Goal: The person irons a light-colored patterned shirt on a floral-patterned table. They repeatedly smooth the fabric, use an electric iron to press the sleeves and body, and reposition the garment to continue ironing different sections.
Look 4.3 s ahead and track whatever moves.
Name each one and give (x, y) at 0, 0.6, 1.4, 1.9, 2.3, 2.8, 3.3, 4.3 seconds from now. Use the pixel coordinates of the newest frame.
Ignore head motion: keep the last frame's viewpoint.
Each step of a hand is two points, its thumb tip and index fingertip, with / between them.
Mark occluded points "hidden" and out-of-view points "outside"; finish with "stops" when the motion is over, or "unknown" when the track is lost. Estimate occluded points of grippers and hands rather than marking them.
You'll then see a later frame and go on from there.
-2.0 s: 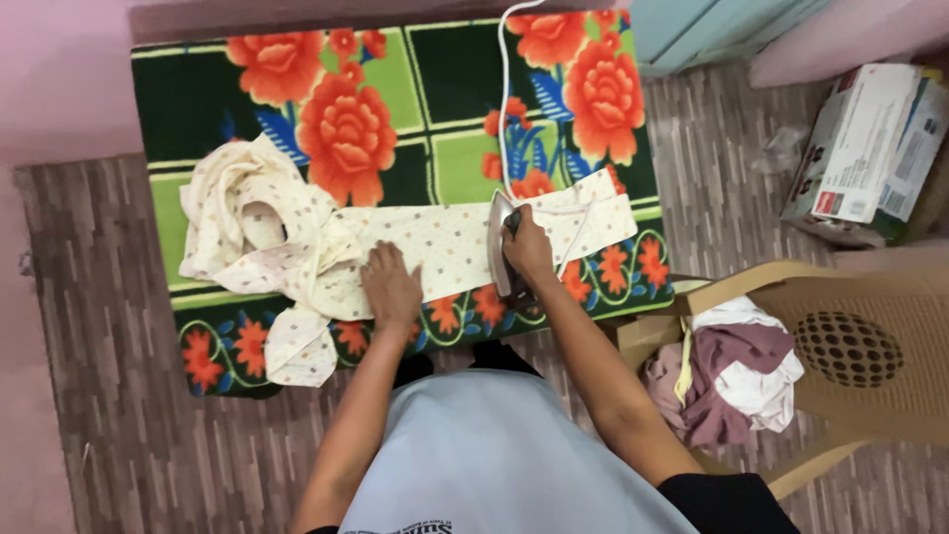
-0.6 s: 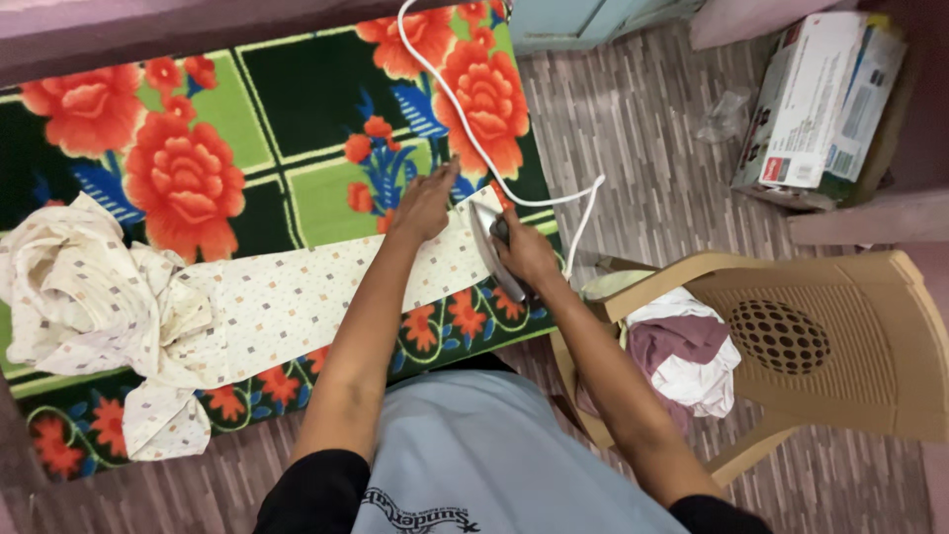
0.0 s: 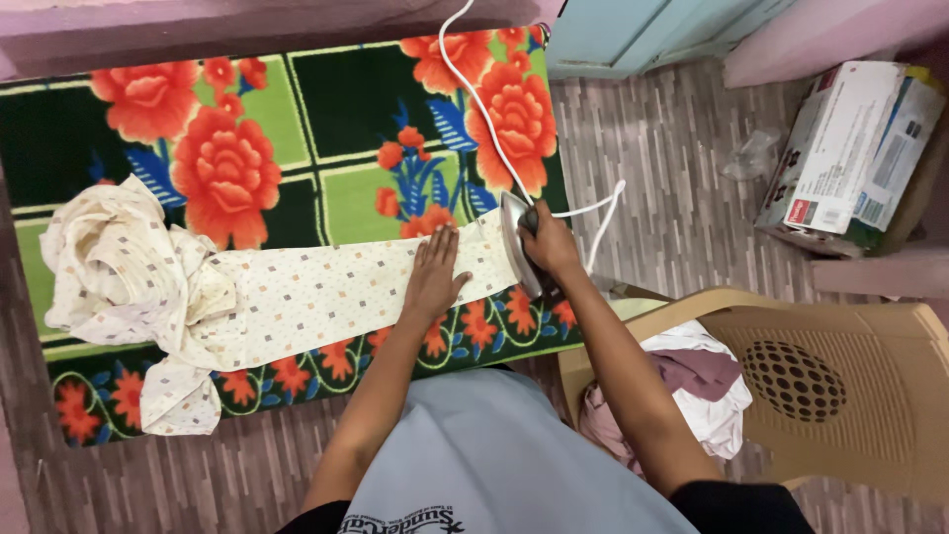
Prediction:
electric iron with black handle: (523, 242) (509, 230) (509, 266) (511, 261) (501, 236) (527, 238) (539, 243) (543, 235)
left hand: (470, 275)/(452, 231) (463, 279)/(441, 235) (459, 283)/(436, 240) (455, 283)/(430, 240) (452, 286)/(429, 243) (448, 287)/(424, 245) (444, 288)/(419, 247) (442, 280)/(416, 238)
right hand: (518, 230)/(532, 213) (505, 215)/(517, 194) (507, 255)/(515, 235) (507, 246)/(518, 224) (495, 224)/(508, 202) (523, 219)/(539, 202) (536, 230)/(552, 213) (544, 235)/(552, 211)

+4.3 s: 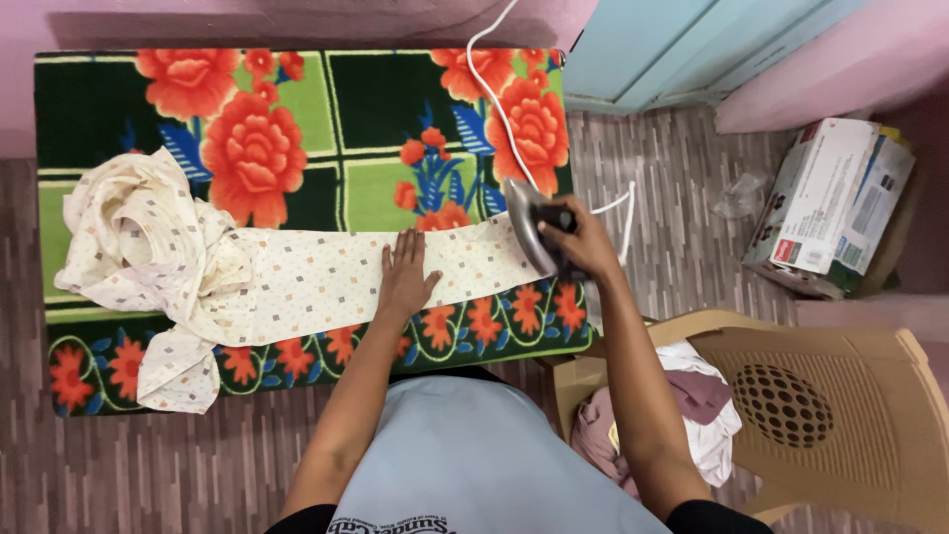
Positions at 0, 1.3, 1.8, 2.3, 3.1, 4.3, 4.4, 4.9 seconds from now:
electric iron with black handle: (540, 228) (504, 149) stops
cream patterned shirt: (212, 270) (212, 270) (212, 270) (210, 274) (174, 309) (218, 259) (192, 266) (185, 274)
left hand: (439, 273)/(417, 231) (365, 298)/(333, 261) (282, 344)/(255, 304) (221, 323)/(214, 332) (212, 370)/(205, 352) (116, 333)/(72, 316) (166, 351)/(94, 313) (139, 306)/(123, 293)
right hand: (541, 230)/(549, 208) (479, 248)/(481, 239) (440, 240)/(435, 219) (441, 241)/(444, 233) (129, 288)/(125, 245) (269, 263)/(282, 244) (206, 275)/(216, 250) (250, 301)/(261, 280)

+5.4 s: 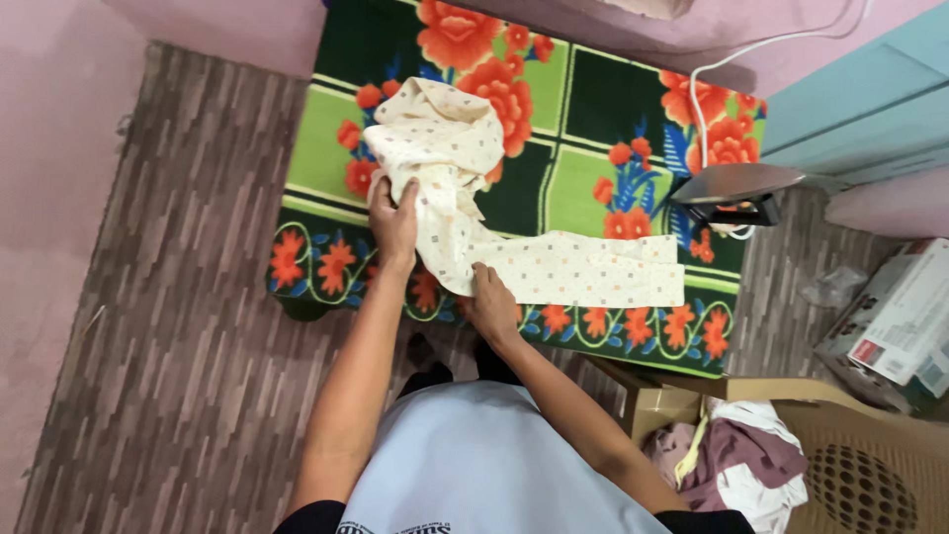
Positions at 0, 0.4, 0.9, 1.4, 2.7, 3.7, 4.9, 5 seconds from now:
cream patterned shirt: (449, 211) (447, 193) (442, 198) (456, 200) (436, 201) (450, 214) (472, 215) (483, 211)
left hand: (414, 183)/(405, 172) (465, 192)/(454, 180) (478, 219)/(472, 203) (395, 275)/(353, 246) (450, 233)/(406, 196) (514, 242)/(512, 212) (527, 289)/(512, 250) (501, 264)/(484, 238)
right hand: (471, 292)/(474, 266) (350, 246)/(357, 244) (483, 271)/(524, 237) (511, 229)/(506, 204) (505, 185)/(522, 175) (534, 175)/(516, 168) (586, 130)/(588, 135) (644, 152)/(634, 152)

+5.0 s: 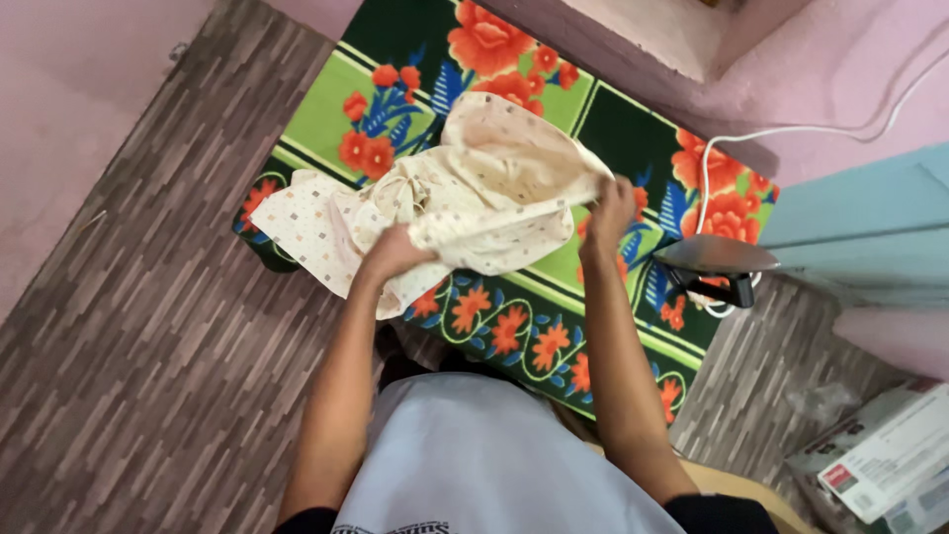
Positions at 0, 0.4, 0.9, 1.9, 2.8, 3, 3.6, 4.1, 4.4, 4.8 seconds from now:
cream patterned shirt: (437, 205) (421, 215) (424, 208) (398, 199) (424, 205) (421, 204) (432, 197) (435, 215) (436, 224) (437, 225)
left hand: (440, 259)/(434, 231) (440, 247)/(451, 233) (371, 192)/(376, 180) (322, 154)/(268, 120) (376, 202)/(404, 157) (357, 188)/(379, 141) (445, 178)/(470, 161) (451, 274)/(462, 248) (496, 229)/(534, 224) (451, 221)/(452, 174)
right hand: (609, 184)/(602, 183) (554, 288)/(575, 288) (570, 189)/(569, 195) (510, 211)/(516, 201) (545, 291)/(599, 290) (575, 288)/(619, 290) (684, 293)/(687, 283) (622, 358)/(621, 337) (616, 363)/(620, 344) (628, 336)/(634, 328)

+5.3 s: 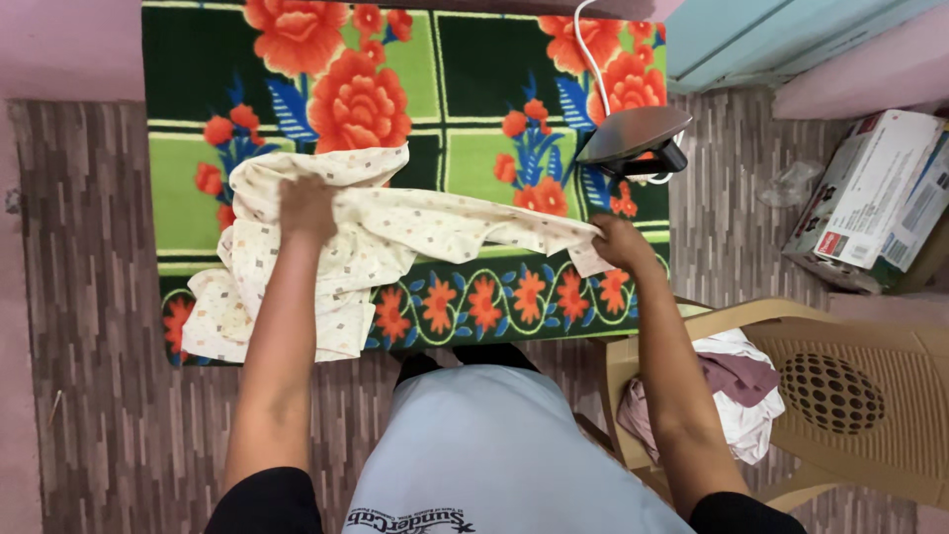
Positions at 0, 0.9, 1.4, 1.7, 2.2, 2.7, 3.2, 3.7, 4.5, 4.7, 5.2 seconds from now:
left hand: (323, 213)/(326, 191) (389, 282)/(402, 244) (396, 251)/(382, 234) (456, 260)/(447, 217) (463, 240)/(441, 202) (497, 253)/(490, 213) (470, 238)/(451, 203) (468, 238)/(440, 203) (454, 240)/(432, 205) (448, 241)/(421, 206) (485, 226)/(457, 190)
right hand: (596, 239)/(589, 224) (617, 238)/(618, 240) (643, 236)/(637, 234) (643, 237)/(669, 232) (537, 237)/(556, 200) (568, 240)/(592, 202) (613, 215)/(643, 185) (536, 240)/(559, 202) (553, 232)/(574, 193) (584, 230)/(609, 193) (607, 228)/(636, 199)

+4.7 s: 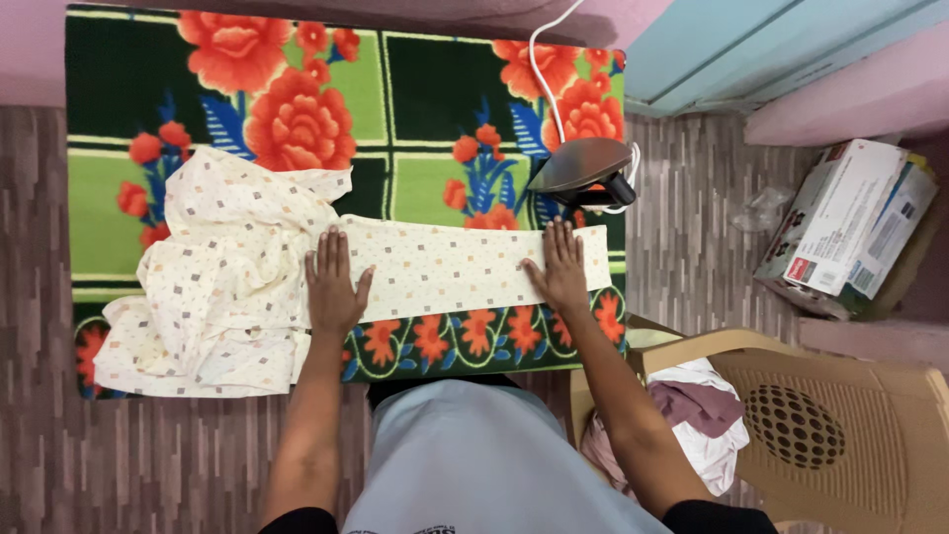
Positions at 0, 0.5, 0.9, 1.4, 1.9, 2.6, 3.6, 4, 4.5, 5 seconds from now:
electric iron with black handle: (583, 172) (583, 172) (583, 172) (516, 153) (401, 253) (327, 270) (343, 264) (333, 308) (330, 296) (344, 255)
left hand: (375, 268)/(348, 231) (418, 253)/(388, 215) (406, 254)/(372, 216) (370, 281)/(353, 241) (305, 318)/(309, 259) (269, 249)/(293, 223) (290, 325)/(297, 257) (285, 333)/(295, 256) (281, 331)/(291, 252) (271, 323)/(291, 248)
right hand: (525, 259)/(552, 222) (551, 258)/(583, 228) (578, 218)/(620, 193) (527, 159)/(552, 149) (394, 230)/(406, 206) (328, 250)/(346, 239) (346, 240)/(367, 230) (334, 290)/(355, 280) (332, 279)/(354, 269) (345, 231)/(368, 224)

